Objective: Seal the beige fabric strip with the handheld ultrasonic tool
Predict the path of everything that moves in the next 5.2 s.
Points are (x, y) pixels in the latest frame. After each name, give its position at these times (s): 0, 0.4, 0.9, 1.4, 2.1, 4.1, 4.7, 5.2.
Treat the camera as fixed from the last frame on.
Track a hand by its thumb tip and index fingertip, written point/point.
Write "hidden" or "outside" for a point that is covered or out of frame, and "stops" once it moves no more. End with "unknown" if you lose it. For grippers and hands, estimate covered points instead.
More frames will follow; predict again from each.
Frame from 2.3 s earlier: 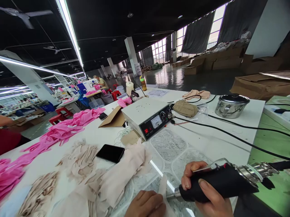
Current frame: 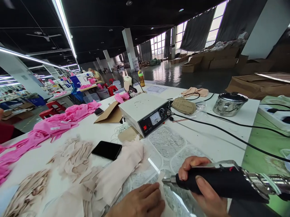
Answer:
black handheld ultrasonic tool: (220, 181) (218, 180) (217, 178) (223, 193) (223, 192) hidden (220, 188) (220, 187)
left hand: (162, 210)/(164, 204) (161, 211)/(164, 207) (162, 210)/(165, 208) outside/(162, 210) (162, 216)/(163, 208) (164, 213)/(164, 207) outside/(164, 211) outside/(163, 211)
right hand: (198, 172)/(195, 167) (195, 170)/(194, 166) (197, 170)/(194, 166) (209, 186)/(201, 181) (207, 184)/(201, 182) unknown

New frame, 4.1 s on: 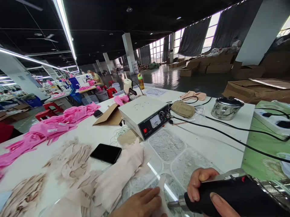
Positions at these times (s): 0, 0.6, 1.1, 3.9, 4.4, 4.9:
black handheld ultrasonic tool: hidden (223, 192) (223, 191) hidden hidden (219, 187)
left hand: outside/(166, 212) outside/(166, 216) outside/(164, 216) outside stops

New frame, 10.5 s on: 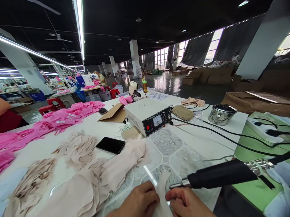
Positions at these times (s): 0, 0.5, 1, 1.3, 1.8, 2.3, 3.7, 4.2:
beige fabric strip: (162, 198) (159, 200) (160, 207) (160, 207) (158, 202) (158, 205) (159, 205) (161, 198)
left hand: (153, 200)/(159, 207) (149, 209)/outside (155, 195)/(157, 199) (156, 192)/(157, 198) (154, 193)/(157, 198) (154, 194)/(157, 200) (153, 196)/(157, 202) (159, 204)/(163, 202)
right hand: (171, 206)/(165, 204) (168, 202)/(164, 201) (168, 201)/(164, 201) (166, 200)/(163, 200) (162, 198)/(163, 206) (159, 197)/(162, 205) (165, 197)/(160, 195) unknown

